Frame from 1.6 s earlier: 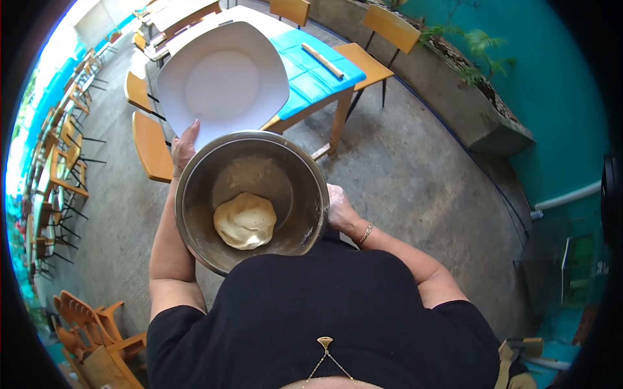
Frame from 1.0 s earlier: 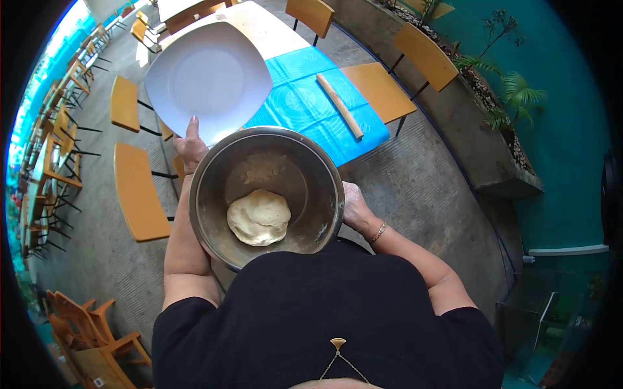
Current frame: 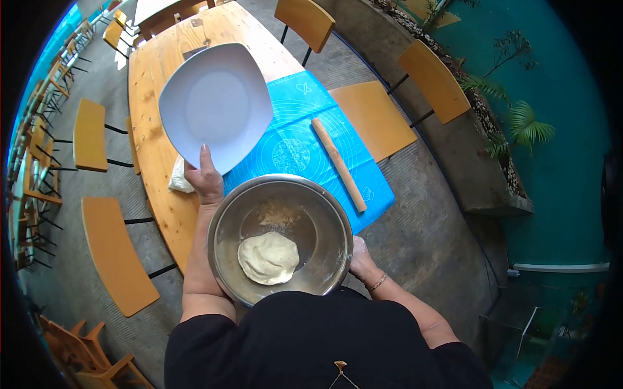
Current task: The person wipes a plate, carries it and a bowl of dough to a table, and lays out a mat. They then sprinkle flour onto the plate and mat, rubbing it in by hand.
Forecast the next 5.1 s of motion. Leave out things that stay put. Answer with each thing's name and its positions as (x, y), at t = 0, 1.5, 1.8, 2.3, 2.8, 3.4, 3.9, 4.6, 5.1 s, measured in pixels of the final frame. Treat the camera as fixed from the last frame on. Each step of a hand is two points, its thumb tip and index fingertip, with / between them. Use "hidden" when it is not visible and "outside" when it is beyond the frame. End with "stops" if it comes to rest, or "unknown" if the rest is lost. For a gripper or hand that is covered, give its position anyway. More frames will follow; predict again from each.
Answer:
white square plate: (215, 107) (272, 132) (272, 132) (272, 132) hidden hidden hidden hidden hidden
small white plastic packet: hidden (347, 266) (357, 286) (397, 332) (409, 365) (406, 376) outside outside outside
left hand: (201, 145)/(199, 138) (204, 138)/(193, 124) (222, 158)/(214, 136) (406, 327)/(401, 322) (416, 362)/(412, 361) (414, 375)/(409, 373) outside outside outside
right hand: (333, 246)/(331, 241) (346, 265)/(350, 264) (356, 285)/(360, 284) (395, 333)/(396, 329) (410, 369)/(409, 364) (403, 381)/(400, 378) outside outside outside

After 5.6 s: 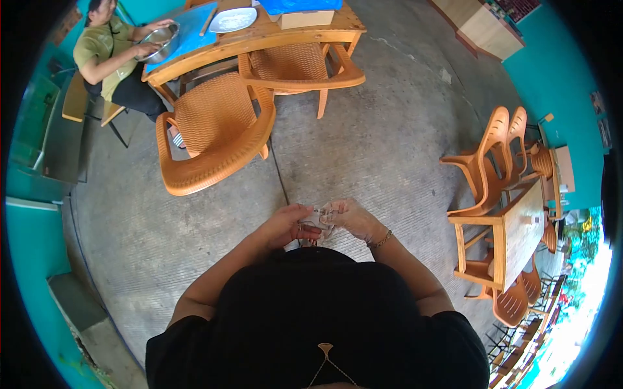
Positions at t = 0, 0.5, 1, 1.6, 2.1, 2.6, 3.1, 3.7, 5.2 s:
small white plastic packet: (316, 217) (305, 139) (271, 76) (238, 34) (234, 37) (217, 44) (218, 39) (218, 37) hidden
left hand: (311, 207)/(316, 211) (301, 138)/(302, 141) (268, 76)/(267, 79) (220, 38)/(218, 42) (214, 42)/(211, 44) (209, 36)/(207, 39) (214, 37)/(209, 37) (219, 37)/(213, 38) (245, 268)/(248, 274)
right hand: (322, 215)/(321, 217) (315, 136)/(312, 137) (283, 74)/(282, 77) (246, 32)/(245, 34) (239, 36)/(239, 37) (223, 44)/(226, 45) (220, 41)/(220, 41) (225, 44)/(221, 43) (196, 187)/(206, 171)

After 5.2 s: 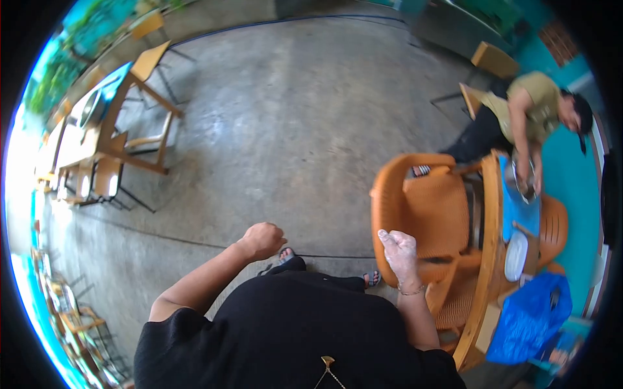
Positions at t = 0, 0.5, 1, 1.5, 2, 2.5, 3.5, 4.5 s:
left hand: (282, 243)/(275, 241) (216, 263)/(212, 260) (206, 191)/(207, 195) (173, 176)/(173, 180) (160, 75)/(162, 78) (129, 71)/(134, 76) (126, 69)/(129, 71) (126, 70)/(130, 72)
right hand: (382, 232)/(393, 249) (324, 187)/(329, 174) (335, 94)/(338, 92) (269, 65)/(274, 65) (274, 37)/(278, 37) (177, 23)/(179, 24) (158, 19)/(159, 19) (145, 48)/(146, 48)

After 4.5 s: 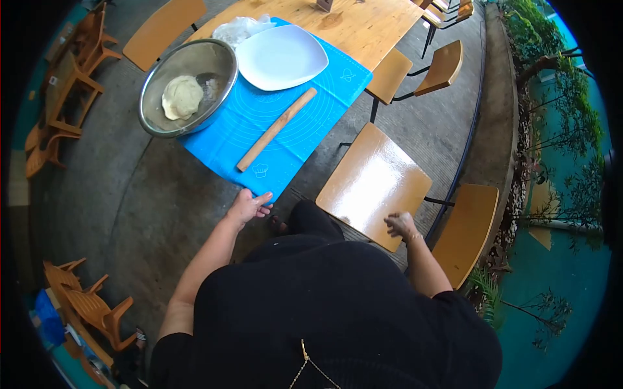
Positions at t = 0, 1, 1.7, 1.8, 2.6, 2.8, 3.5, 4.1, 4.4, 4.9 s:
white square plate: (281, 57) (281, 57) (281, 57) (281, 57) (281, 57) (281, 57) (284, 59) (293, 52) (296, 48) (300, 46)
left hand: (272, 191)/(270, 196) (271, 194)/(266, 194) (271, 191)/(260, 187) (271, 193)/(260, 189) (274, 192)/(260, 181) (274, 194)/(262, 184) (221, 180)/(220, 191) (228, 171)/(231, 187) (229, 165)/(234, 186) (232, 167)/(233, 187)
right hand: (386, 217)/(388, 218) (378, 116)/(384, 113) (334, 56)/(326, 41) (333, 59)/(323, 45) (336, 66)/(327, 46) (339, 66)/(330, 47) (313, 32)/(309, 18) (316, 26)/(305, 21) (317, 20)/(306, 18) (318, 18)/(310, 9)

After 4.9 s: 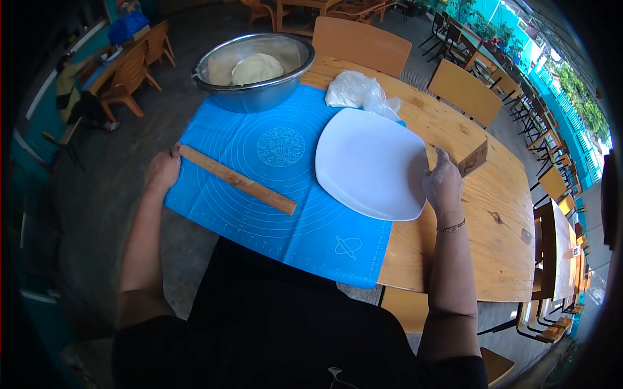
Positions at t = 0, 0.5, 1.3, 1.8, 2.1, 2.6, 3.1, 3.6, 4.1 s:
wooden rolling pin: (237, 180) (237, 180) (237, 180) (237, 180) (237, 180) (235, 177) (244, 170) (258, 145) (404, 135)
right hand: (429, 167)/(436, 147) (313, 170)/(324, 146) (316, 160)/(331, 144) (316, 128)/(326, 112) (250, 159)/(260, 140) (232, 188)/(239, 165) (246, 175)/(252, 163) (266, 153)/(274, 146) (406, 152)/(415, 154)

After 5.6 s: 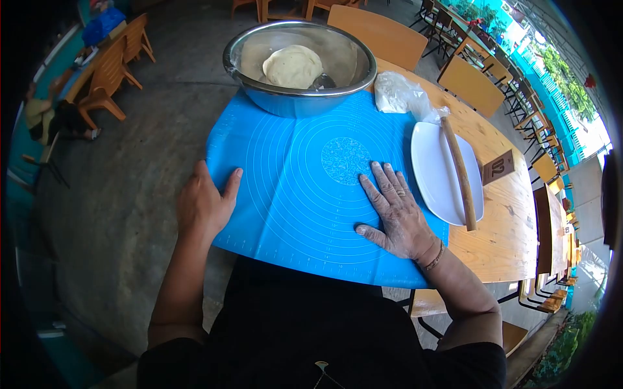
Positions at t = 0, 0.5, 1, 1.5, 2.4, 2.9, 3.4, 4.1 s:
left hand: (236, 170)/(206, 170) (235, 172)/(206, 173) (235, 172)/(205, 173) (163, 191)/(153, 167) unknown
right hand: (357, 228)/(366, 174) (369, 198)/(377, 163) (323, 227)/(325, 198) (293, 199)/(294, 172) (294, 200)/(294, 173) (295, 199)/(295, 172) (291, 197)/(294, 161) (369, 227)/(394, 184)

